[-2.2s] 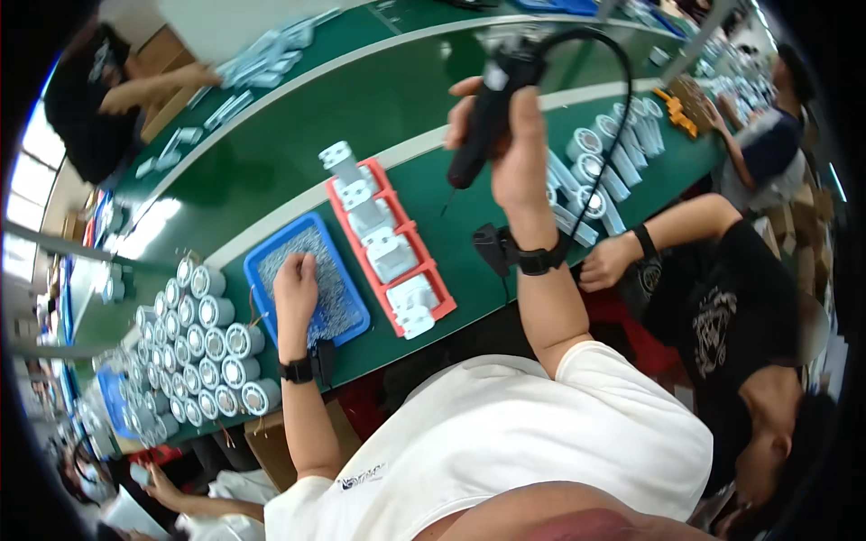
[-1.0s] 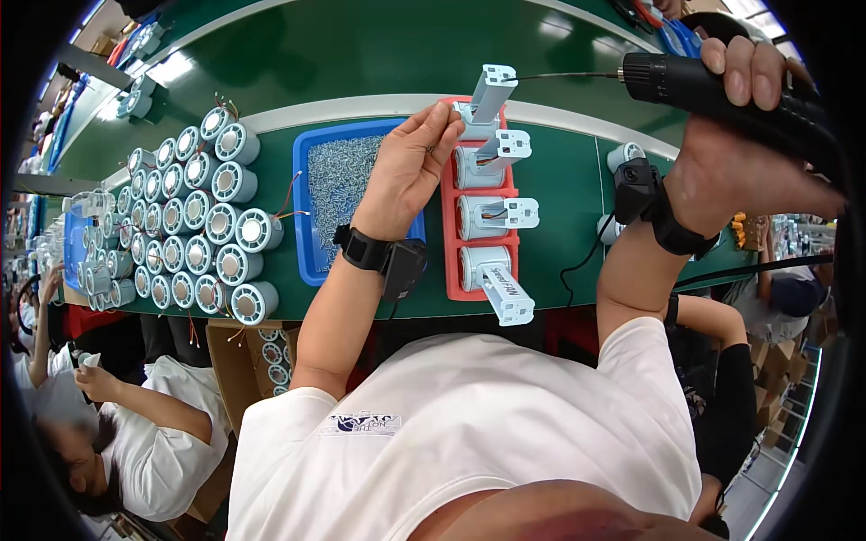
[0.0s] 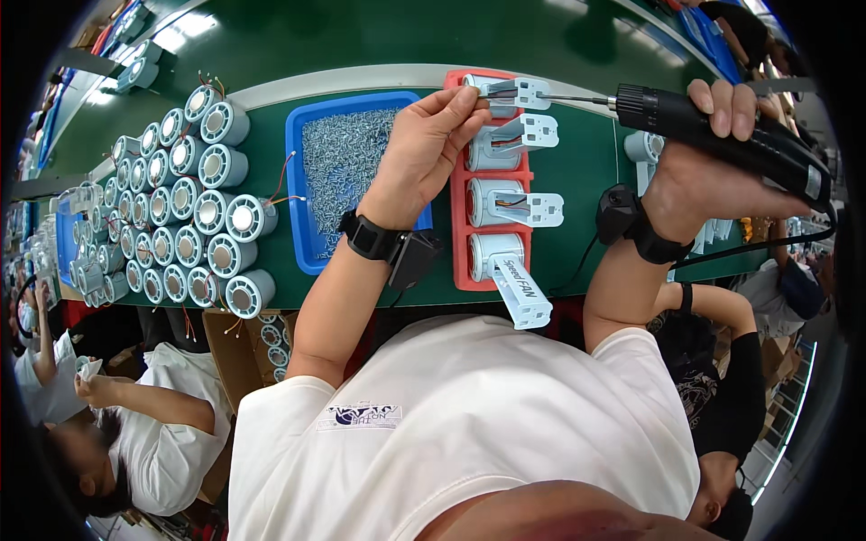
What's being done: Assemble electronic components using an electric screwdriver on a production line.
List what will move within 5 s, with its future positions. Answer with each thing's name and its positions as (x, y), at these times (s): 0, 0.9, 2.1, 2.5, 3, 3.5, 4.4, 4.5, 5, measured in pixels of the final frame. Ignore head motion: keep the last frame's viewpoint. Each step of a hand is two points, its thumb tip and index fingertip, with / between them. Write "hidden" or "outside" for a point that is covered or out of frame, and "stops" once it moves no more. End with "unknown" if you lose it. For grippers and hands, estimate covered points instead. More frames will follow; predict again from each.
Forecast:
black electric screwdriver: (724, 133) (717, 136) (741, 149) (753, 154) (717, 125) (706, 110) (721, 129) (716, 124) (695, 125)
left hand: (462, 89)/(475, 89) (415, 122)/(450, 134) (479, 88)/(493, 95) (418, 115)/(447, 113) (406, 107)/(435, 117) (440, 81)/(455, 82) (425, 105)/(456, 109) (407, 120)/(440, 120) (418, 122)/(446, 132)
right hand: (803, 233)/(777, 122) (798, 278)/(767, 124) (815, 226)/(798, 144) (818, 224)/(792, 121) (809, 243)/(752, 75) (801, 235)/(739, 73) (815, 225)/(775, 116) (808, 238)/(760, 108) (800, 255)/(718, 111)

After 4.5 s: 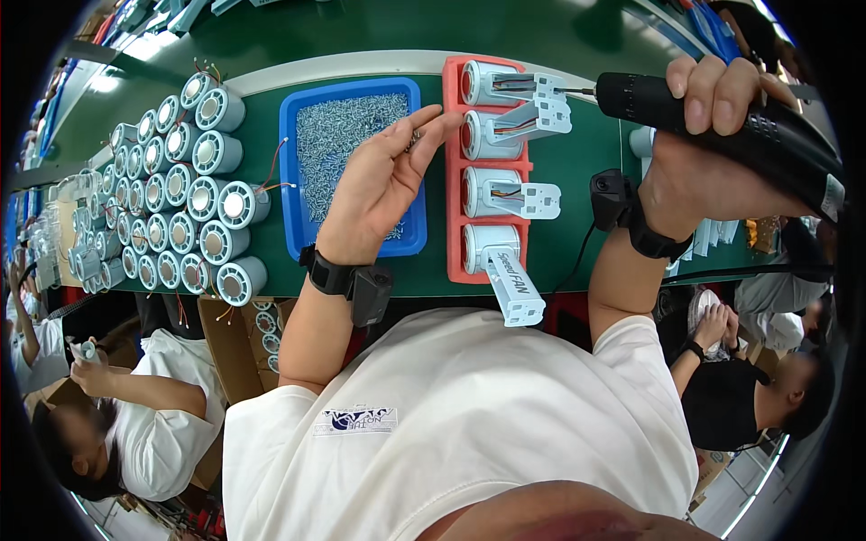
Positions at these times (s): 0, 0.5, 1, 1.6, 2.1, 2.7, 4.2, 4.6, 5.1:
black electric screwdriver: (728, 119) (706, 116) (770, 187) (795, 242) (754, 205) (734, 207) (740, 196) (726, 181) (720, 172)
light blue fan housing with handle: (511, 128) (511, 128) (511, 128) (511, 128) (513, 141) (529, 142) (523, 140) (519, 142) (513, 141)
left hand: (403, 106)/(438, 106) (415, 107)/(444, 119) (438, 111)/(453, 123) (461, 112)/(471, 122) (466, 118)/(475, 130) (402, 141)/(438, 143) (463, 125)/(488, 129) (412, 136)/(443, 138) (460, 115)/(475, 123)
right hand: (818, 248)/(775, 104) (812, 266)/(733, 100) unknown

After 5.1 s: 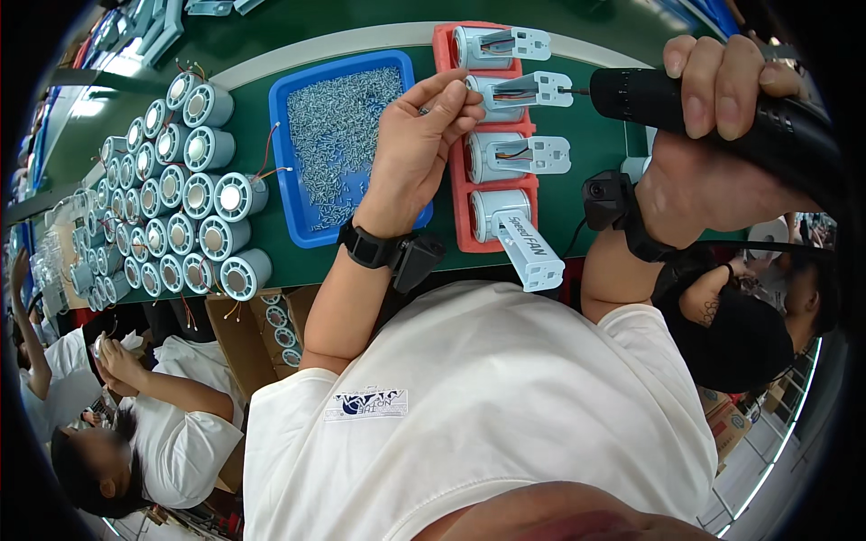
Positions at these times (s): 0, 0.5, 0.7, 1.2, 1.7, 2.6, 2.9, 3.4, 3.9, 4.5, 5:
black electric screwdriver: (728, 114) (743, 142) (746, 142) (735, 138) (724, 136) hidden hidden hidden hidden hidden (801, 210)
left hand: (454, 80)/(470, 89) (463, 88)/(478, 89) (469, 94)/(486, 94) (409, 108)/(441, 110) (399, 116)/(429, 107) (367, 138)/(392, 148) (366, 144)/(392, 151) (392, 162)/(418, 171) (400, 166)/(426, 176) (422, 165)/(446, 173) (379, 153)/(405, 151)
right hand: (835, 248)/(778, 101) (835, 219)/(802, 156) (831, 208)/(801, 148) (839, 266)/(809, 163) (799, 287)/(770, 158) unknown

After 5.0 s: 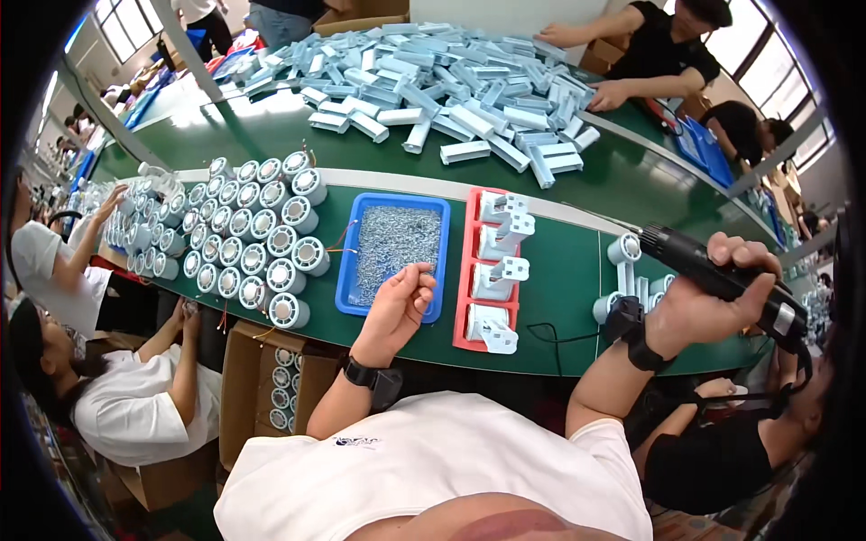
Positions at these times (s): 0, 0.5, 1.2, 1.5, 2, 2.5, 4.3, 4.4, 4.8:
black electric screwdriver: (720, 277) (659, 296) (684, 244) (684, 244) (684, 244) (684, 244) hidden hidden hidden
left hand: (415, 266)/(432, 270) (382, 235)/(404, 279) (303, 287)/(322, 301) (361, 244)/(374, 263) (401, 209)/(419, 232) (340, 233)/(375, 247) (434, 256)/(447, 257) (435, 255)/(448, 256) (454, 273)/(464, 276)
right hand: (771, 294)/(765, 264) (665, 300)/(676, 247) (695, 418)/(747, 342) (660, 411)/(714, 358) (631, 462)/(690, 440) (637, 450)/(688, 429) unknown

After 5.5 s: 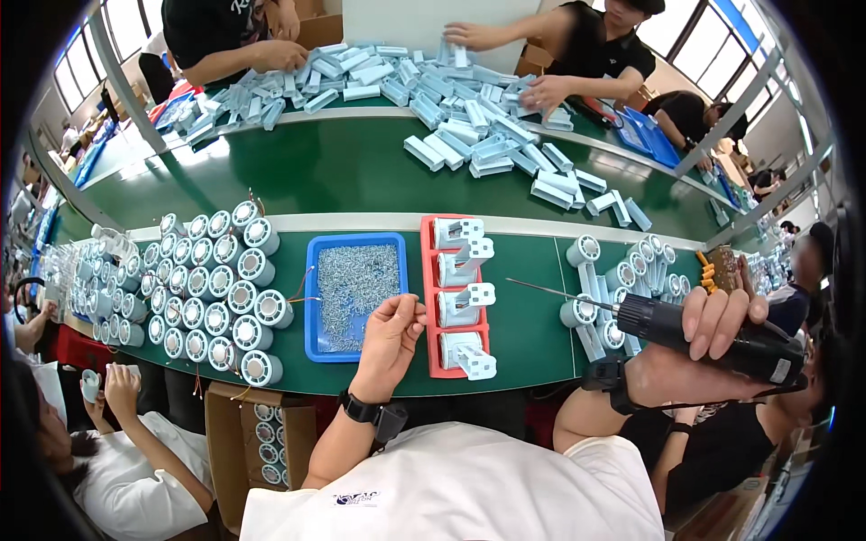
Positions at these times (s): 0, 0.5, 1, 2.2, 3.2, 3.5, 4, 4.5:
black electric screwdriver: (714, 338) (679, 312) (663, 296) (609, 312) (646, 318) (637, 316) (644, 324) (613, 313)
left hand: (407, 298)/(416, 299) (412, 287)/(422, 290) (425, 305)/(434, 309) (399, 323)/(422, 336) (418, 299)/(426, 304) (412, 300)/(419, 305) (382, 323)/(401, 323) (403, 324)/(422, 328)
right hand: (777, 391)/(762, 314) (767, 363)/(740, 278) (756, 354)/(711, 269) (692, 357)/(635, 290) (684, 348)/(642, 286) (677, 340)/(633, 280) (712, 380)/(670, 299) (686, 369)/(641, 285)

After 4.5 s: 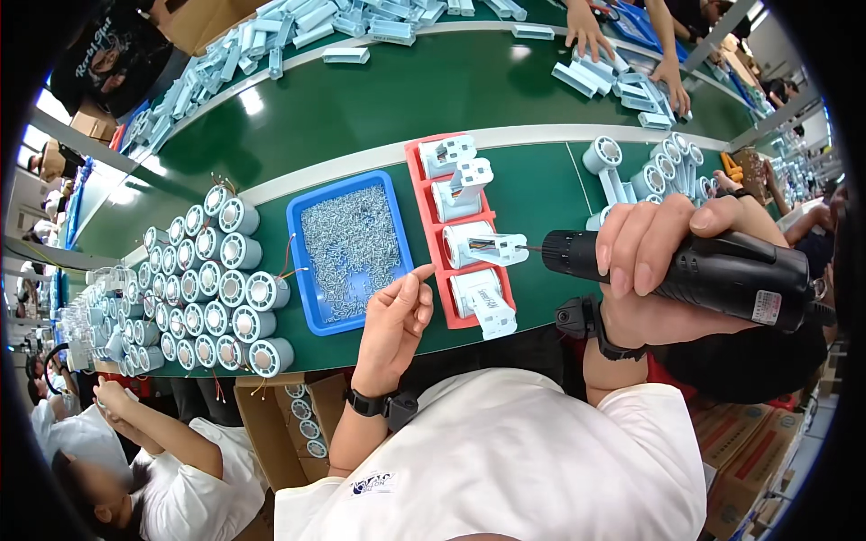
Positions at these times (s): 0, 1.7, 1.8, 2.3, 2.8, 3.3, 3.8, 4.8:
black electric screwdriver: (683, 270) (684, 284) (683, 283) (663, 302) (762, 392) (699, 356) (704, 378) (706, 368)
light blue fan housing with handle: (483, 302) (483, 302) (483, 302) (483, 302) (483, 302) (485, 306) (496, 305) (501, 301)
left hand: (409, 275)/(432, 274) (410, 285)/(434, 275) (411, 288)/(434, 280) (420, 331)/(438, 336) (438, 306)/(452, 302) (451, 303)/(462, 298) (444, 328)/(465, 312) (455, 299)/(470, 300)
right hand: (762, 341)/(712, 219) (773, 325)/(714, 241) (772, 324)/(711, 240) (721, 336)/(663, 274) unknown

